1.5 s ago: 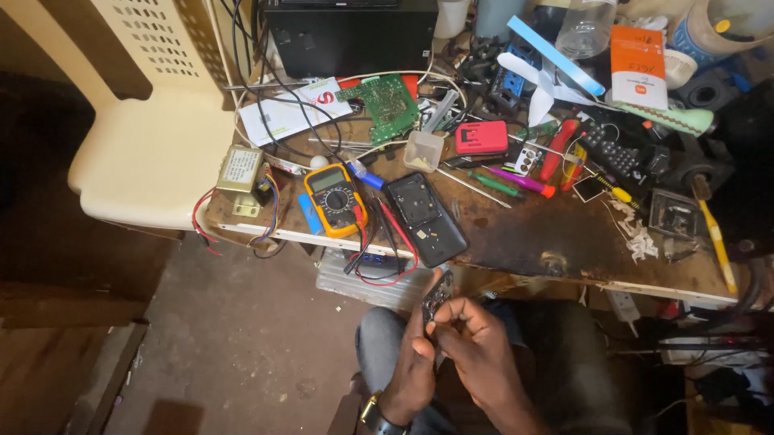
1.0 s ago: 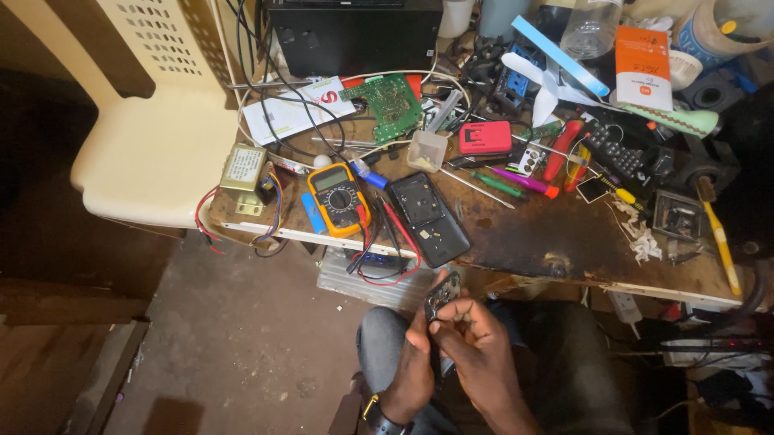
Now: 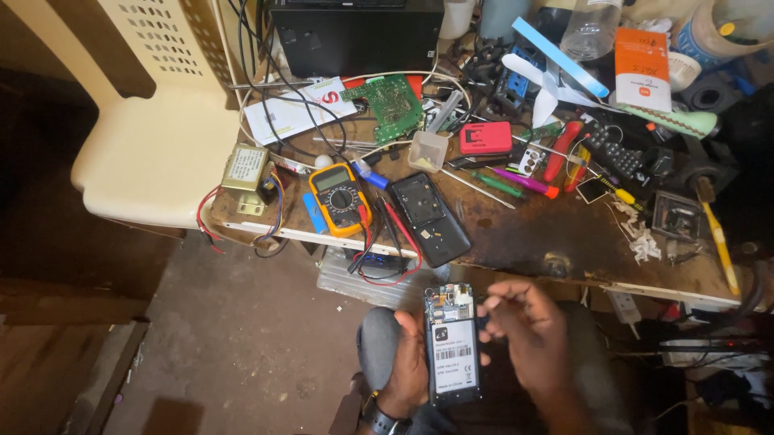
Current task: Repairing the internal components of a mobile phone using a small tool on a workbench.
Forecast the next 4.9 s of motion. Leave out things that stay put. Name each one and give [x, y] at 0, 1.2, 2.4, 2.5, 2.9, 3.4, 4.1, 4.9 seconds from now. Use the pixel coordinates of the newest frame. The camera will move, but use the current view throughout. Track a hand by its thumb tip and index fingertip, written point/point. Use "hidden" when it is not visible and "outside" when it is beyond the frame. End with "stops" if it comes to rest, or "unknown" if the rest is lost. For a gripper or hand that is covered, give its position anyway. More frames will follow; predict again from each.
opened smartphone with white label: [452, 344] [462, 353] [461, 353] [459, 353] [462, 372] [482, 329] [421, 323] [424, 322]
black tweezers: [476, 161] [474, 163] hidden hidden hidden [576, 319] [506, 334] [512, 326]
left hand: [399, 317]/[471, 301] [458, 338]/[460, 314] [460, 345]/[465, 312] [459, 347]/[463, 314] [470, 358]/[485, 315] [406, 351]/[478, 308] [433, 319]/[430, 291] [436, 319]/[430, 288]
right hand: [493, 305]/[490, 295] [500, 164]/[476, 158] [525, 161]/[521, 153] [520, 176]/[521, 162] [487, 310]/[475, 304] [552, 323]/[538, 300] [513, 352]/[496, 331] [510, 346]/[500, 325]

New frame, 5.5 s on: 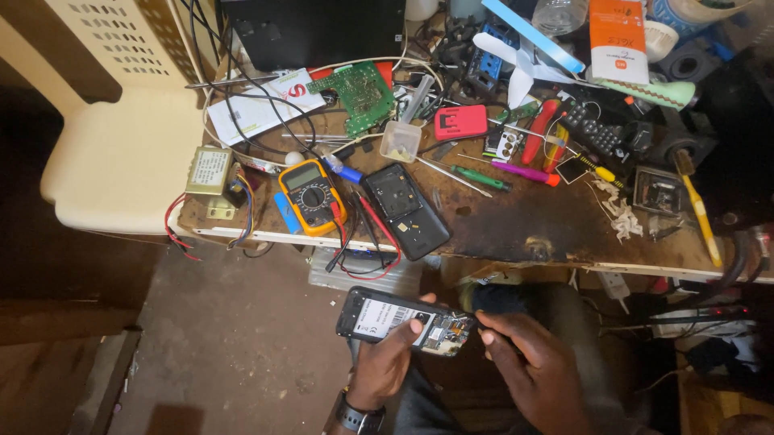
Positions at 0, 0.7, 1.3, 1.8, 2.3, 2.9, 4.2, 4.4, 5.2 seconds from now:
opened smartphone with white label: [405, 323] [407, 322] [408, 322] [409, 321] [410, 321] [410, 321] [432, 305] [458, 308] [444, 348]
left hand: [418, 321]/[413, 290] [423, 321]/[425, 296] [422, 321]/[424, 292] [424, 321]/[425, 296] [425, 321]/[426, 293] [424, 319]/[427, 294] [399, 323]/[406, 275] [384, 322]/[448, 299] [416, 326]/[474, 335]
right hand: [488, 338]/[478, 315] [489, 337]/[481, 325] [489, 336]/[482, 327] [491, 338]/[484, 326] [492, 337]/[482, 328] [497, 336]/[483, 325] [497, 313]/[493, 300] [521, 296]/[518, 280] [459, 323]/[466, 324]

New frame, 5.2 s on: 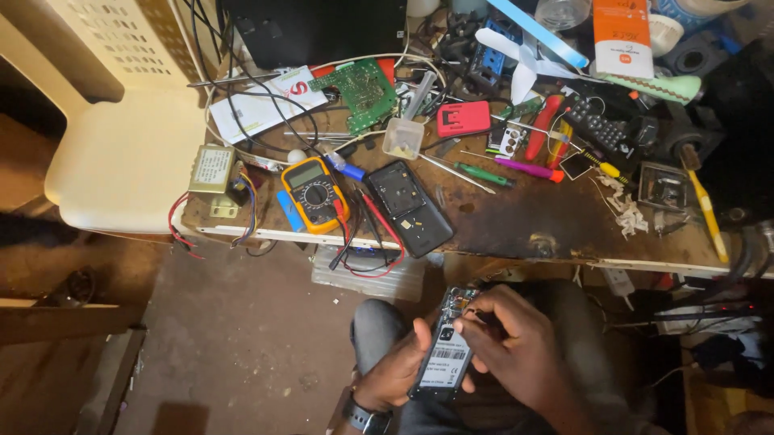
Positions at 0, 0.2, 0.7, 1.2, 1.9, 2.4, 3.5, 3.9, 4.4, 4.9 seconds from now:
opened smartphone with white label: [447, 347] [446, 345] [445, 342] [446, 340] [447, 341] [448, 344] [448, 343] [449, 344] [446, 333] [433, 325]
black tweezers: [486, 318] [480, 313] [476, 308] [494, 309] [492, 304] [492, 305] [494, 309] [492, 308] [498, 262] [425, 190]
left hand: [419, 324]/[477, 333] [421, 326]/[472, 318] [424, 325]/[474, 316] [413, 324]/[474, 314] [417, 328]/[475, 311] [422, 334]/[475, 315] [422, 333]/[472, 307] [424, 330]/[472, 307] [414, 320]/[469, 300] [386, 307]/[467, 304]
right hand: [462, 322]/[470, 323] [461, 318]/[464, 317] [460, 315]/[465, 318] [469, 310]/[470, 295] [470, 306]/[478, 304] [470, 306]/[476, 306] [471, 307]/[467, 295] [471, 304]/[471, 298] [470, 255]/[469, 257] [410, 192]/[412, 190]

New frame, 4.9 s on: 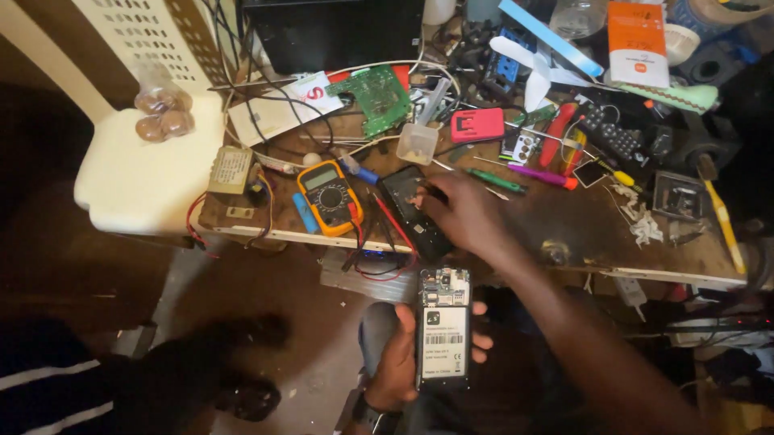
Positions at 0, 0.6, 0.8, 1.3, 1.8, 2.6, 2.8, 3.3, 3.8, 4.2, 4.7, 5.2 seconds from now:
opened smartphone with white label: [444, 329] [449, 340] [449, 341] [449, 342] [449, 342] [449, 341] [450, 342] [444, 336] [445, 345] stops
black tweezers: [438, 195] [487, 301] [471, 301] [468, 299] [466, 301] [466, 301] [467, 302] [502, 271] [538, 239] [569, 213] stops
green screwdriver: [496, 180] [496, 180] [496, 180] [496, 180] [496, 180] [496, 180] [496, 180] [496, 180] [512, 179] [583, 285] [492, 356] [495, 355]
left hand: [398, 309]/[479, 309] [403, 319]/[480, 345] [410, 321]/[477, 357] [417, 325]/[480, 349] [418, 326]/[481, 352] [421, 325]/[474, 335] [423, 326]/[477, 328] [404, 312]/[475, 314] [388, 309]/[481, 327] [398, 307]/[451, 272] [403, 307]/[454, 274] [404, 307]/[454, 275]
right hand: [423, 197]/[425, 194] [465, 312]/[469, 301] [455, 311]/[462, 299] [456, 308]/[458, 301] [456, 309]/[454, 297] [454, 307]/[459, 300] [455, 306]/[458, 301] [536, 226]/[519, 201] [532, 186]/[526, 172] [614, 294]/[622, 276] [504, 378]/[504, 350] [506, 376]/[505, 349]

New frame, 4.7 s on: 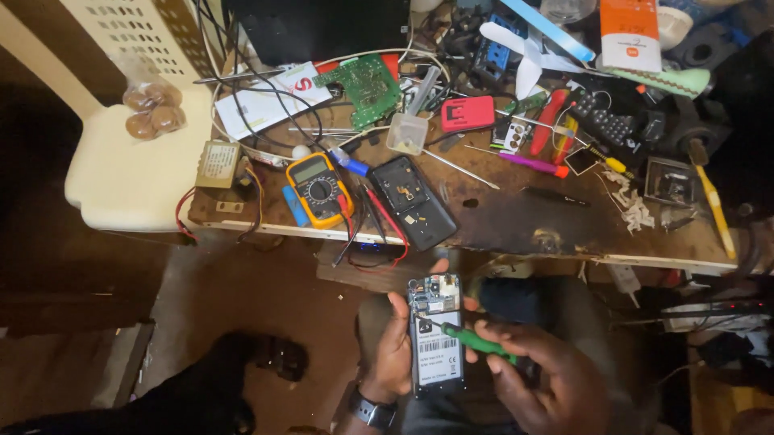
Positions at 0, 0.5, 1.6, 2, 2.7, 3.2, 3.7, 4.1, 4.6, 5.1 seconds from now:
opened smartphone with white label: [437, 335] [438, 336] [439, 336] [437, 336] [430, 334] [427, 333] [422, 327] stops
green screwdriver: [476, 342] [480, 340] [470, 329] [449, 322] hidden hidden [415, 319] [437, 316] [426, 323] [444, 323]
left hand: [393, 296]/[444, 263] [394, 296]/[445, 264] [399, 299]/[446, 267] [400, 292]/[445, 269] [392, 283]/[440, 261] [393, 285]/[436, 269] [384, 280]/[424, 259] stops
right hand: [493, 364]/[492, 337] [495, 362]/[494, 336] [472, 343]/[485, 327] [447, 332]/[449, 322] [435, 323]/[430, 323] [400, 308]/[441, 310] [445, 323]/[435, 316] [439, 323]/[440, 306] [448, 328]/[442, 325] [456, 325]/[449, 320]

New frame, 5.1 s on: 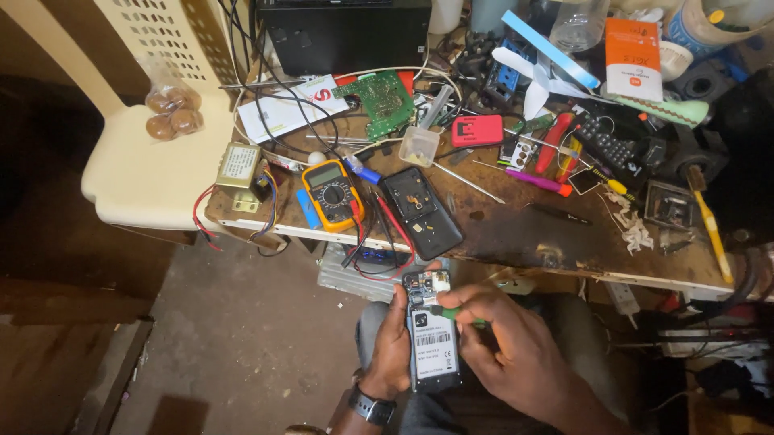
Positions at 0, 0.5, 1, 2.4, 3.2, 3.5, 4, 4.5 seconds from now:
opened smartphone with white label: [432, 331] [434, 332] [430, 324] [435, 308] stops
green screwdriver: [460, 315] [486, 314] [489, 262] [528, 298] [528, 293] [524, 291] [511, 280] [510, 269]
left hand: [398, 286]/[437, 265] [397, 290]/[441, 265] [387, 285]/[462, 279] [395, 267]/[459, 256] [402, 268]/[479, 281] [411, 273]/[479, 279] [406, 270]/[470, 275] [407, 267]/[472, 274]
right hand: [465, 325]/[458, 320] [481, 328]/[487, 315] [495, 274]/[491, 267] [537, 316]/[553, 302] [532, 309]/[549, 296] [530, 301]/[535, 287] [509, 289]/[509, 287] [508, 276]/[521, 270]

